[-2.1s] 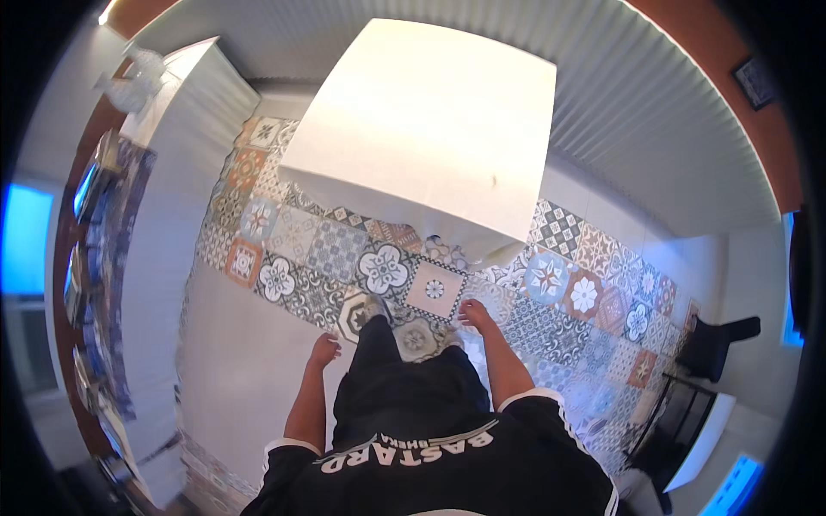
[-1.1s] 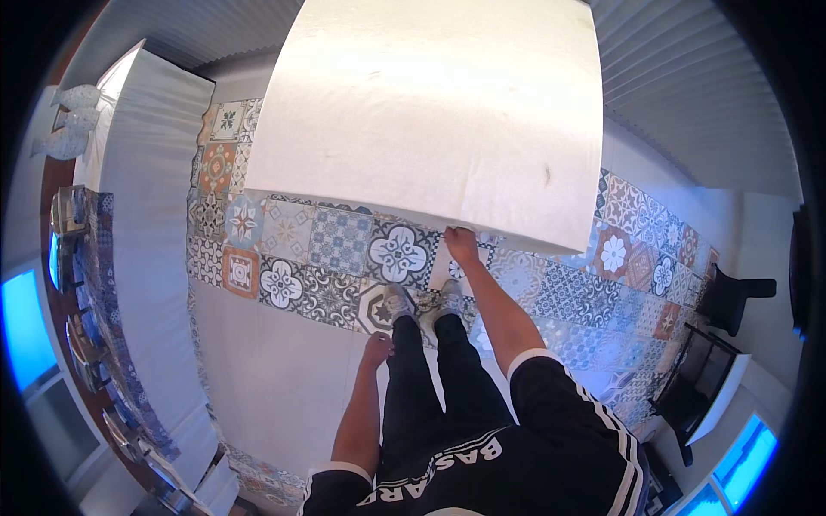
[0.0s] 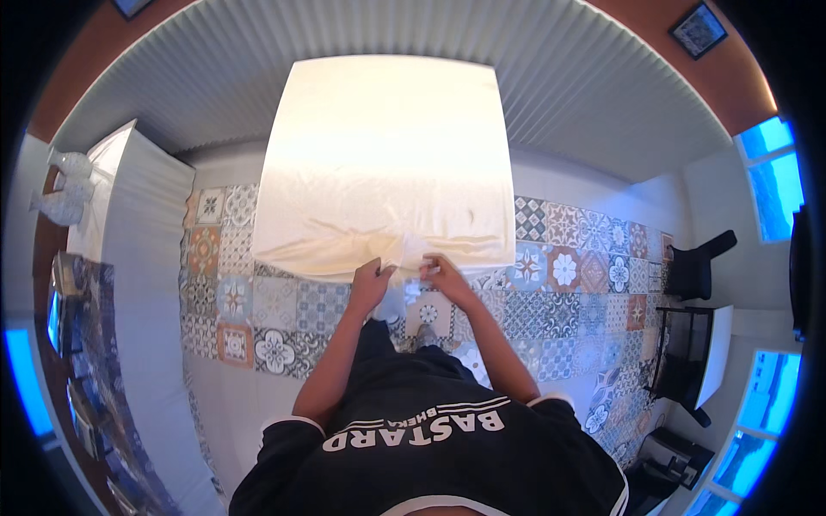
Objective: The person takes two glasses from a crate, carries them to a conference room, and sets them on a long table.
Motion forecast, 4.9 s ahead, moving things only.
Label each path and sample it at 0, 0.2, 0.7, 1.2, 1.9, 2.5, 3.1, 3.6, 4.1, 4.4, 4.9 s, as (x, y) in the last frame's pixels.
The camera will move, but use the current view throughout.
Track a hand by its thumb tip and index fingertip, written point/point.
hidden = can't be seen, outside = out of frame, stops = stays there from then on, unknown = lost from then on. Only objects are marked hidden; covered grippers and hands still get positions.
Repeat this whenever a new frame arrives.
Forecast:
left hand: (391, 269)/(385, 271) (410, 219)/(400, 224) (379, 248)/(374, 223) (379, 258)/(378, 243) (357, 196)/(355, 191) (343, 238)/(342, 234) (325, 348)/(328, 345) (327, 256)/(326, 251) (338, 243)/(340, 240) (340, 243)/(338, 238) (340, 244)/(333, 238)
right hand: (422, 272)/(424, 257) (405, 278)/(416, 258) (455, 148)/(452, 152) (431, 183)/(429, 164) (436, 214)/(432, 210) (468, 241)/(470, 224) (425, 333)/(425, 327) (445, 262)/(454, 255) (449, 249)/(447, 245) stops

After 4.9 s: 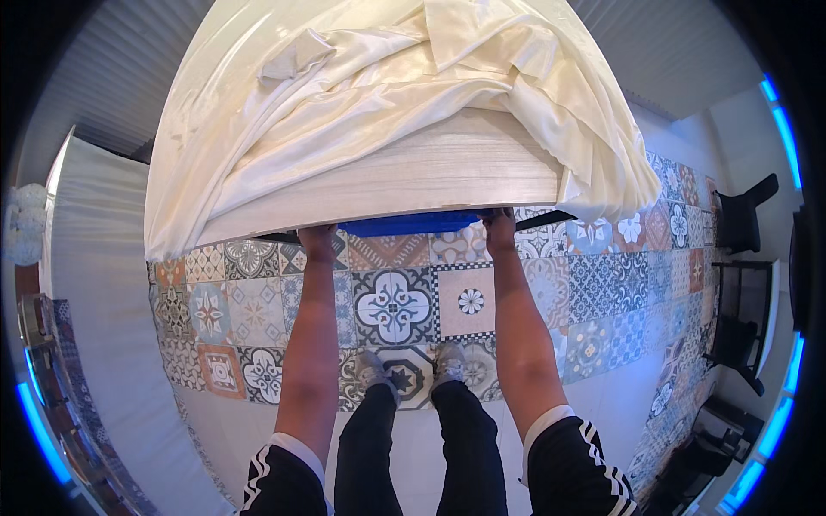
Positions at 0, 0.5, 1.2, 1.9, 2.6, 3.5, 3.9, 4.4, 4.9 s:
blue plastic crate: (408, 223) (415, 225) (408, 227) (413, 231) (418, 264) (421, 285) (441, 292) stops
left hand: (320, 211)/(310, 204) (319, 226)/(311, 220) (301, 212)/(310, 205) (311, 220)/(322, 213) (320, 282)/(324, 274) (326, 325)/(329, 315) (358, 400)/(360, 403) (424, 364)/(421, 347) (457, 332)/(455, 302)
right hand: (496, 200)/(491, 200) (499, 216)/(495, 216) (506, 206)/(498, 201) (516, 212)/(508, 204) (513, 264)/(510, 252) (508, 307)/(505, 299) (473, 394)/(468, 388) (504, 336)/(506, 310) (495, 311)/(481, 289)

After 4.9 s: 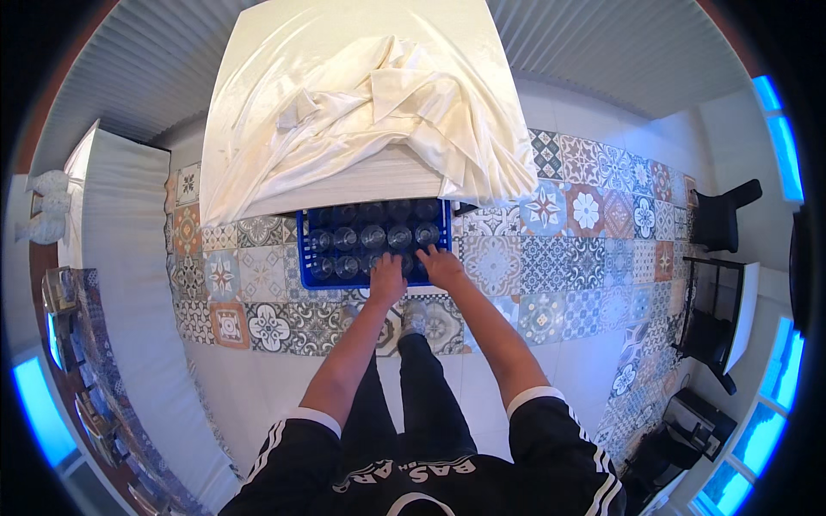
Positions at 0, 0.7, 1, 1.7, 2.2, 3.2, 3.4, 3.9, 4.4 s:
clear drinking glass: (400, 264) (401, 266) (400, 264) (399, 266) (390, 270) (303, 281) (279, 271) (445, 257) (671, 313)
clear drinking glass: (429, 263) (430, 265) (428, 264) (427, 264) (429, 269) (470, 267) (486, 260) (577, 305) (678, 343)
left hand: (402, 279)/(402, 258) (407, 277)/(411, 253) (406, 271)/(407, 249) (407, 273)/(405, 249) (402, 281)/(389, 255) (277, 277)/(251, 209) (243, 253)/(286, 191) (402, 188)/(475, 207) (676, 286)/(668, 283)
right hand: (431, 267)/(423, 252) (423, 263)/(420, 251) (422, 261)/(422, 251) (419, 270)/(421, 250) (423, 275)/(426, 245) (510, 257)/(516, 184) (545, 244)/(519, 176) (611, 287)/(575, 240) (689, 331)/(679, 300)

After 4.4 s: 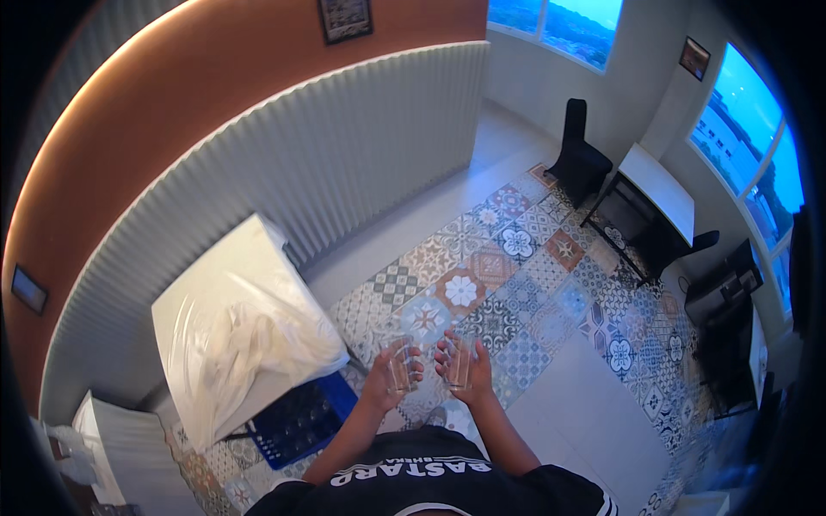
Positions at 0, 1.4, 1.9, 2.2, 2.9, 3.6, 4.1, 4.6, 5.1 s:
clear drinking glass: (400, 364) (530, 181) (539, 134) (538, 118) (531, 85) (518, 65) (492, 52) (463, 46) (437, 36)
clear drinking glass: (460, 362) (558, 200) (568, 145) (564, 123) (551, 94) (534, 72) (508, 57) (475, 47) (443, 35)
left hand: (381, 351)/(407, 342) (527, 169)/(537, 181) (535, 124)/(543, 134) (533, 110)/(542, 119) (527, 80)/(534, 85) (515, 61)/(519, 66) (489, 49)/(492, 52) (461, 43)/(461, 46) (436, 34)/(433, 36)
right hand: (479, 340)/(446, 334) (573, 192)/(555, 186) (577, 138)/(563, 138) (573, 118)/(561, 119) (558, 89)/(548, 91) (537, 67)/(529, 69) (510, 53)/(501, 55) (476, 43)/(468, 46) (442, 31)/(434, 36)

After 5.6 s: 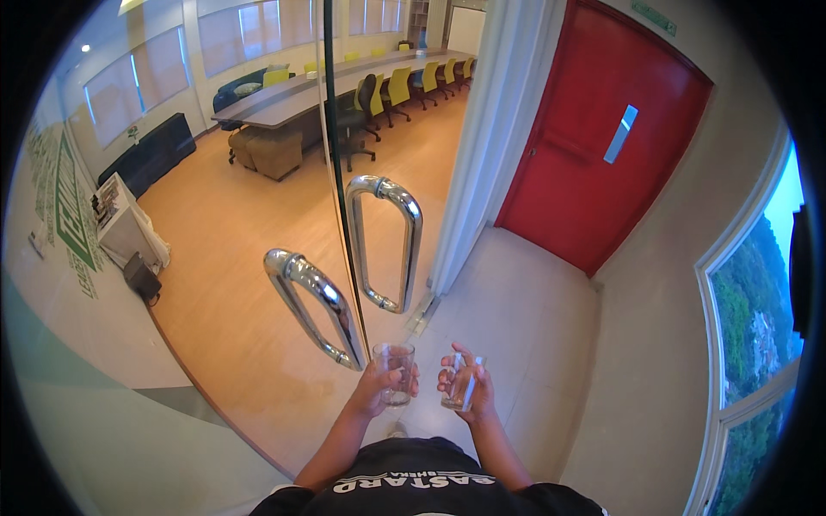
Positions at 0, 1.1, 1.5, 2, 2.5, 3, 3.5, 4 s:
clear drinking glass: (394, 374) (391, 324) (360, 306) (335, 307) (324, 290) (316, 289) (297, 289) (289, 290)
clear drinking glass: (462, 382) (426, 304) (403, 307) (381, 318) (369, 323) (359, 311) (335, 301) (325, 290)
glass door with chrome handle: (232, 290) (198, 304) (189, 304) (176, 283) (174, 268) (183, 274) (176, 307) (169, 355)
left hand: (395, 375)/(408, 353) (407, 348)/(401, 312) (368, 332)/(375, 300) (332, 335)/(351, 303) (319, 315)/(340, 285) (315, 313)/(331, 281) (303, 302)/(307, 278) (299, 298)/(294, 278)
right hand: (483, 366)/(455, 346) (443, 292)/(401, 287) (415, 292)/(377, 287) (393, 308)/(363, 296) (385, 316)/(356, 298) (372, 299)/(349, 282) (343, 287)/(321, 279) (329, 275)/(305, 273)

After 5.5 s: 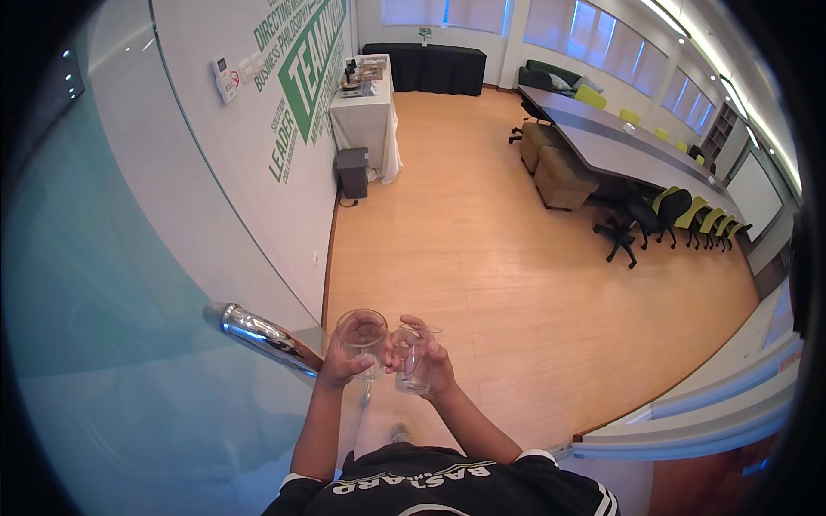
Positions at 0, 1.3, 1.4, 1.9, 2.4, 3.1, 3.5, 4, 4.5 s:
clear drinking glass: (363, 341) (355, 324) (354, 323) (348, 319) (344, 318) (339, 318) (358, 304) (480, 252) (538, 215)
clear drinking glass: (416, 360) (414, 336) (414, 334) (406, 330) (401, 323) (395, 315) (409, 304) (514, 260) (568, 236)
glass door with chrome handle: (174, 329) (175, 363) (175, 365) (176, 369) (177, 383) (174, 378) (174, 378) (174, 378) hidden
left hand: (372, 361)/(377, 322) (368, 342)/(367, 303) (369, 341)/(367, 302) (363, 334)/(360, 297) (360, 332)/(353, 295) (356, 330)/(344, 297) (377, 312)/(365, 286) (488, 252)/(485, 244) (544, 211)/(545, 214)
right hand: (435, 343)/(403, 317) (427, 319)/(398, 295) (427, 317)/(397, 294) (416, 309)/(390, 290) (408, 303)/(382, 286) (400, 295)/(367, 285) (419, 282)/(389, 277) (521, 243)/(501, 241) (577, 225)/(563, 221)

